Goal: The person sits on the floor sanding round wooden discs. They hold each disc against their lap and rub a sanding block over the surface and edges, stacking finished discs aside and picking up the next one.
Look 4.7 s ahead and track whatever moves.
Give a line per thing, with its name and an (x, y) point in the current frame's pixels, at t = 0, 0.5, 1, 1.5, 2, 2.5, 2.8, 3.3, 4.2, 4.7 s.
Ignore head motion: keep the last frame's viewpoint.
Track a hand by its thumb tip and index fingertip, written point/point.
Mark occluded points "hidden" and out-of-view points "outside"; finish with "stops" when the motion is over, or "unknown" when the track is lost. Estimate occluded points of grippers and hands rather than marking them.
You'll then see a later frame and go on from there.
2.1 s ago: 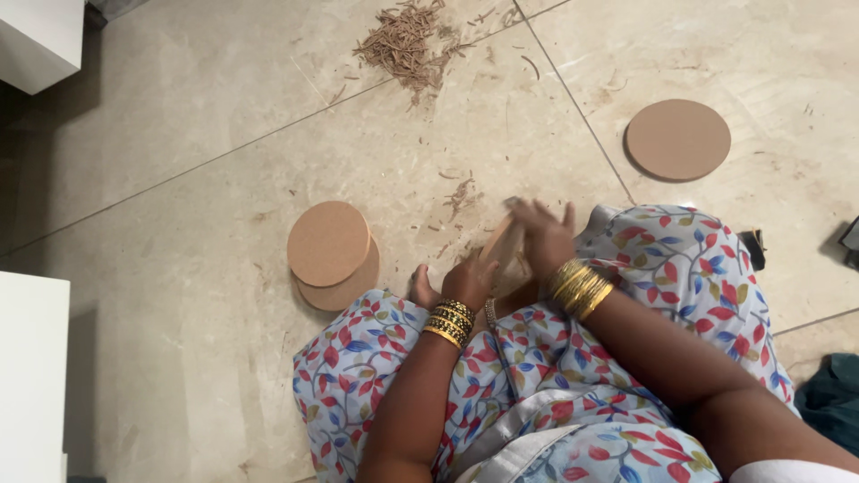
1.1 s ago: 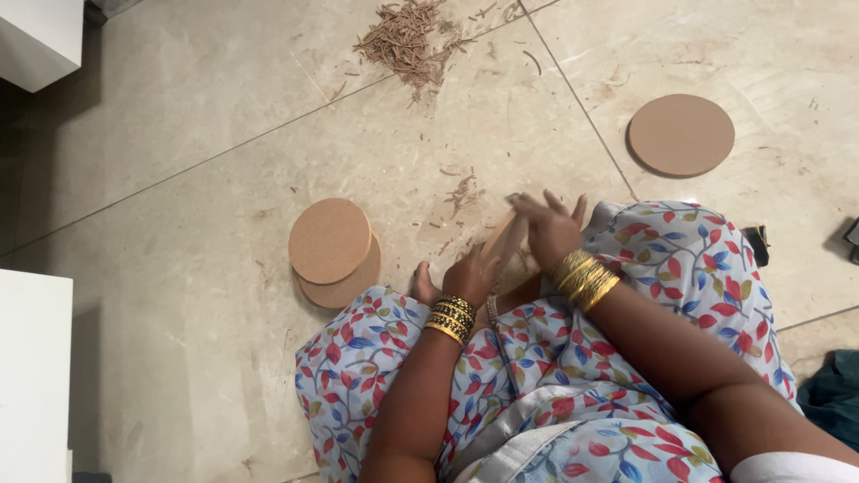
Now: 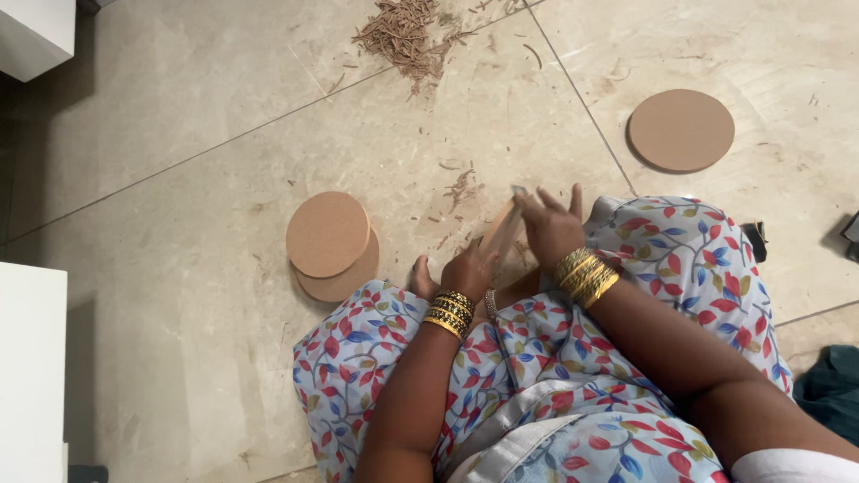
small dark sandpaper piece: (519, 193) (527, 194) (513, 201) (513, 202) (511, 198) (499, 204) (487, 225) (493, 218) (505, 205) (496, 212)
left hand: (496, 253)/(480, 235) (493, 252)/(479, 238) (498, 255)/(487, 236) (502, 258)/(492, 237) (497, 254)/(484, 237) (492, 250)/(476, 234) (493, 248)/(478, 237) (495, 254)/(483, 253) (498, 254)/(488, 235) (497, 254)/(486, 236)
right hand: (526, 208)/(514, 191) (529, 210)/(528, 185) (522, 215)/(518, 183) (515, 212)/(517, 193) (539, 216)/(509, 193) (521, 230)/(497, 206) (513, 240)/(485, 225) (495, 260)/(471, 243) (528, 221)/(496, 204) (522, 221)/(488, 210)

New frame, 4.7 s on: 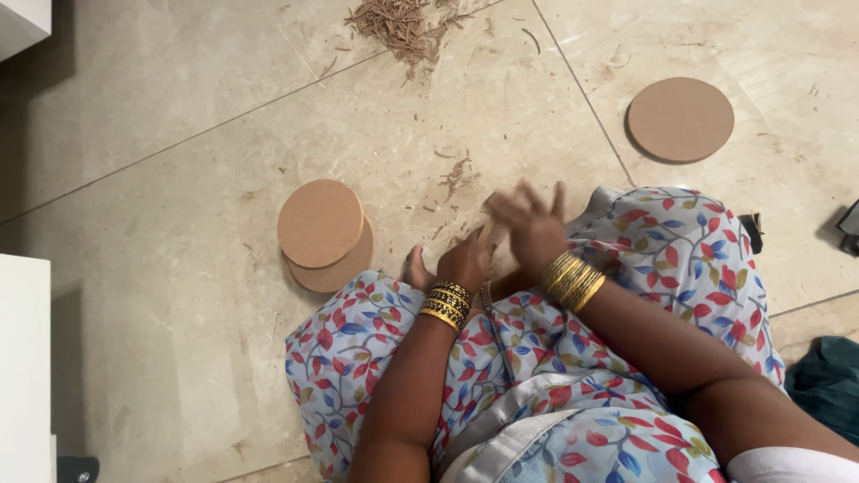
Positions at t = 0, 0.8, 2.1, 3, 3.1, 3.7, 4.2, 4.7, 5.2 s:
small dark sandpaper piece: (493, 203) (495, 200) (491, 198) (507, 188) (508, 187) (512, 182) (500, 189) (474, 213) (478, 208)
left hand: (493, 245)/(482, 227) (488, 234)/(476, 223) stops
right hand: (519, 212)/(485, 200) (520, 217)/(490, 202) (516, 210)/(489, 197) (520, 210)/(495, 192) (509, 211)/(480, 202) (525, 199)/(502, 183) (516, 207)/(492, 185) (501, 220)/(475, 207) (505, 220)/(478, 208)

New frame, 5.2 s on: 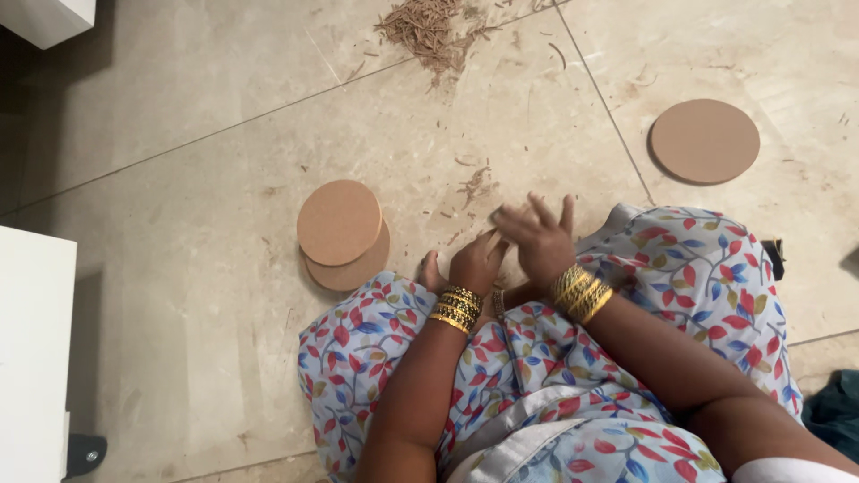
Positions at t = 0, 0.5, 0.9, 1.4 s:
small dark sandpaper piece: (498, 216) (518, 198) (510, 201) (511, 200)
right hand: (524, 230)/(498, 216) (538, 216)/(512, 198) stops

